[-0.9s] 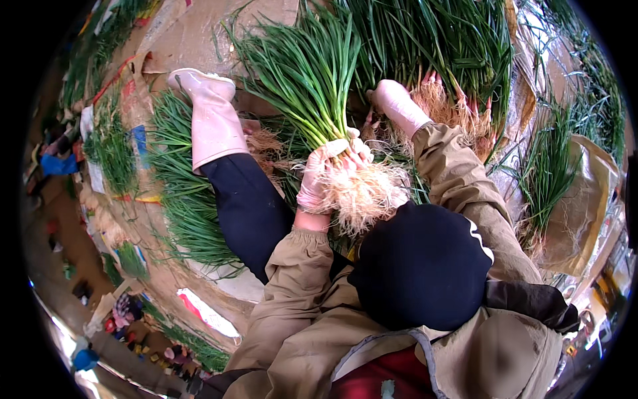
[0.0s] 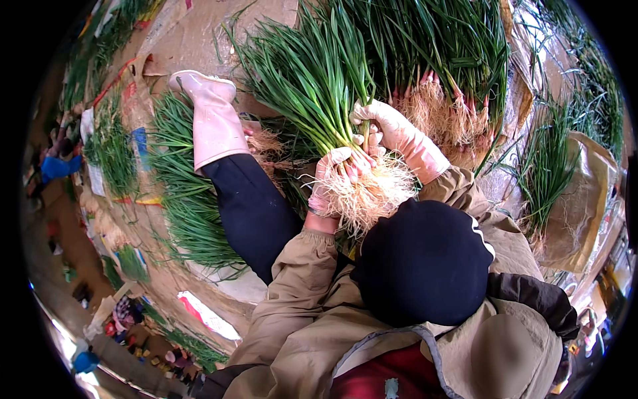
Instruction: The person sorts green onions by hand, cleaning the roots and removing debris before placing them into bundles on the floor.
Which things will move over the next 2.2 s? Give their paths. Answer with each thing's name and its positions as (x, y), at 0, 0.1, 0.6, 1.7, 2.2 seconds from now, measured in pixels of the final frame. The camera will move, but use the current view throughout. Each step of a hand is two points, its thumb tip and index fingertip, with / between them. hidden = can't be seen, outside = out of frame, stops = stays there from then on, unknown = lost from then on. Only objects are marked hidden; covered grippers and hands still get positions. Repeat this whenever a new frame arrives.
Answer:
left hand: (342, 149)/(359, 144) (339, 149)/(358, 146) (354, 143)/(362, 145) (364, 143)/(375, 147) (321, 136)/(349, 121)
right hand: (360, 110)/(353, 113) (365, 109)/(354, 110) (352, 114)/(353, 116) (372, 124)/(377, 127) (396, 123)/(410, 126)

